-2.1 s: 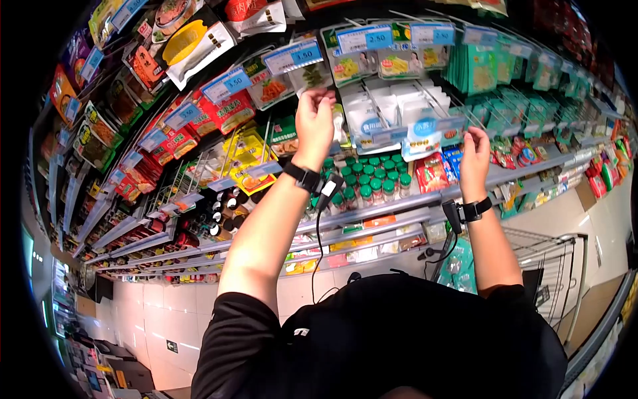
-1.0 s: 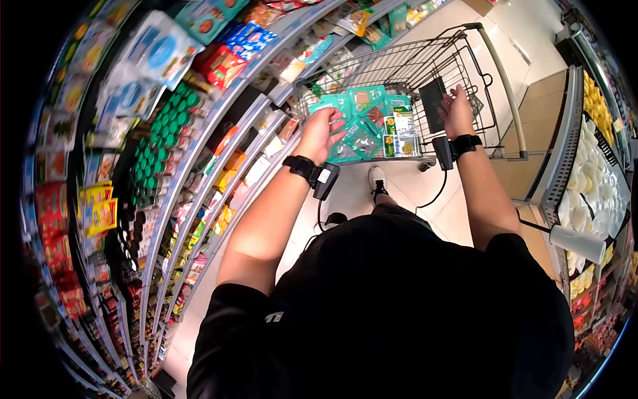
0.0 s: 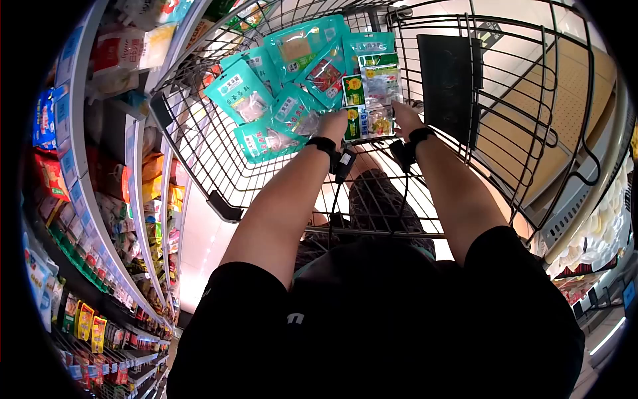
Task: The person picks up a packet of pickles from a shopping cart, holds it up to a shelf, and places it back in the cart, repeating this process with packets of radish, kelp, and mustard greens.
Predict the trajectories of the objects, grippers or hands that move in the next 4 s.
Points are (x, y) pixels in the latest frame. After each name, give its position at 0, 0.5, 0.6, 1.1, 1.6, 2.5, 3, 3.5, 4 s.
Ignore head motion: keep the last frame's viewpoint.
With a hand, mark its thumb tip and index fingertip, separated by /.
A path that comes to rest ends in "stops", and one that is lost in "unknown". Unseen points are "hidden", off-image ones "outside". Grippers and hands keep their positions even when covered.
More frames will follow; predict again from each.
green and white pickled mustard packet: (380, 81) (383, 79) (387, 77) (360, 109) (182, 352) outside hidden hidden hidden
left hand: (345, 108)/(344, 113) (377, 92)/(374, 91) (382, 94)/(376, 91) (332, 105)/(328, 94) (181, 314)/(177, 293) outside unknown
right hand: (391, 99)/(392, 105) (383, 82)/(384, 85) (382, 81)/(383, 85) (385, 90)/(374, 93) (182, 341)/(181, 318) outside unknown

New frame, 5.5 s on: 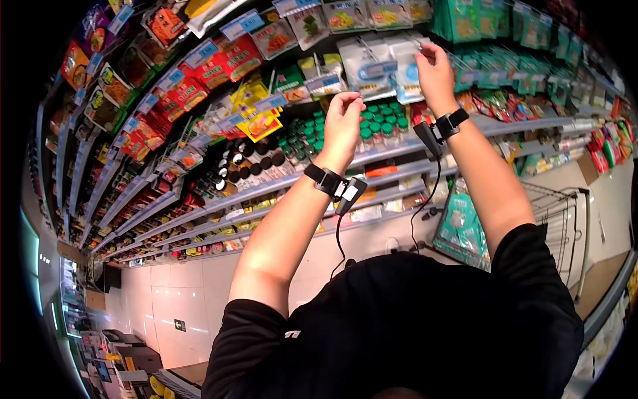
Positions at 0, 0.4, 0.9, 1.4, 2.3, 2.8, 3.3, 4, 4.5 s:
green sliced pickled mustard packet: hidden hidden (493, 263) (493, 263) (495, 260) (513, 203) (468, 145) (437, 62) (459, 27)
left hand: (359, 98)/(360, 93) (433, 165)/(437, 162) (505, 194)/(498, 194) (495, 220)/(491, 231) (486, 234)/(480, 248) (510, 185)/(509, 197) (463, 135)/(465, 139) (433, 62)/(429, 58) (457, 26)/(452, 25)
right hand: (417, 51)/(422, 45) (500, 152)/(506, 144) (549, 208)/(546, 215) (523, 214)/(517, 222) (498, 262)/(499, 263) (521, 207)/(520, 206) (487, 145)/(480, 133) (445, 37)/(441, 35) (457, 1)/outside

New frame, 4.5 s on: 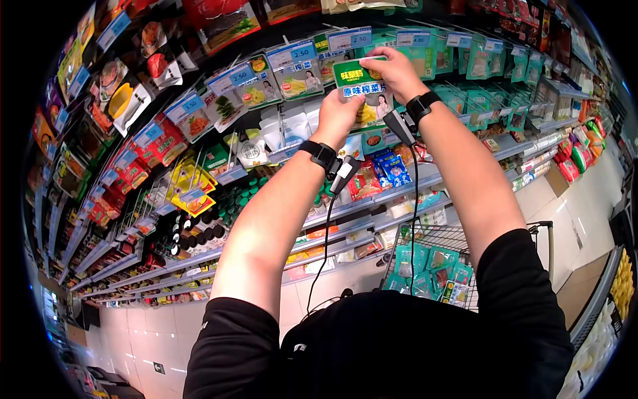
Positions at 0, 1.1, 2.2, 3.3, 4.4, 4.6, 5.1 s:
green sliced pickled mustard packet: (364, 93) (343, 62) (329, 65) stops
green original-flavor pickle packet: hidden hidden hidden (464, 281) (448, 292) (455, 277) (431, 222)
left hand: (362, 91)/(359, 90) (341, 64)/(338, 63) (335, 107)/(324, 90) (452, 266)/(443, 274) (439, 278)/(432, 283) (439, 263)/(431, 268) (427, 222)/(431, 220)
right hand: (362, 57)/(365, 54) (349, 37)/(351, 26) (364, 94)/(377, 80) (466, 277)/(465, 279) (455, 302)/(454, 301) (464, 278)/(463, 277) (444, 221)/(435, 218)

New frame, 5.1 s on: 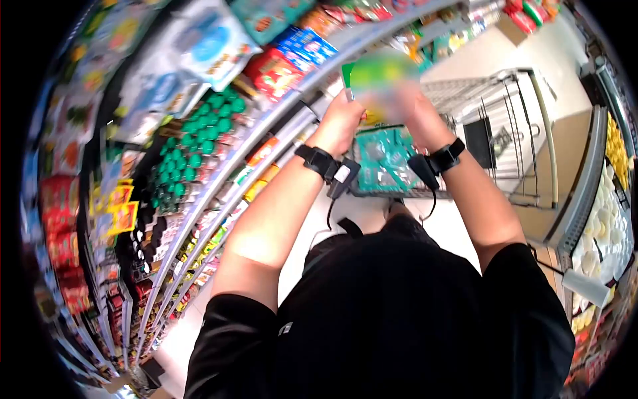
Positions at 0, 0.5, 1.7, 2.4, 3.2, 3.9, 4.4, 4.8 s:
green original-flavor pickle packet: (380, 89) (104, 91) hidden outside hidden hidden hidden hidden
left hand: (374, 90)/(379, 85) (108, 61)/(134, 35) unknown
right hand: (399, 81)/(384, 81) (96, 33)/(118, 7) unknown

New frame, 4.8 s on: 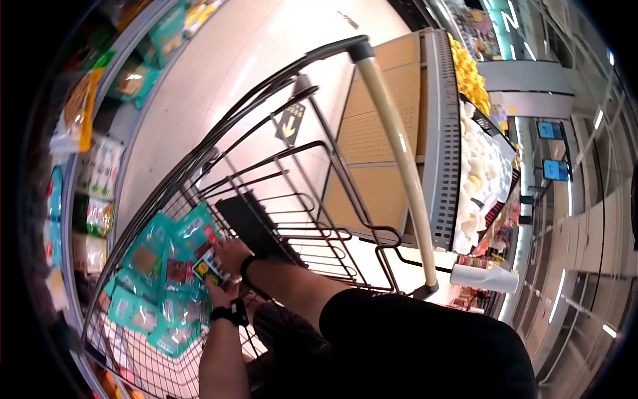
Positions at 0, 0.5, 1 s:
green pickle packet with blue lettering: (212, 268) (212, 279) (230, 379)
left hand: (204, 272)/(220, 269) (202, 283)/(198, 281) (178, 369)/(182, 347)
right hand: (223, 259)/(216, 244) (222, 276)/(223, 262) (255, 378)/(231, 352)

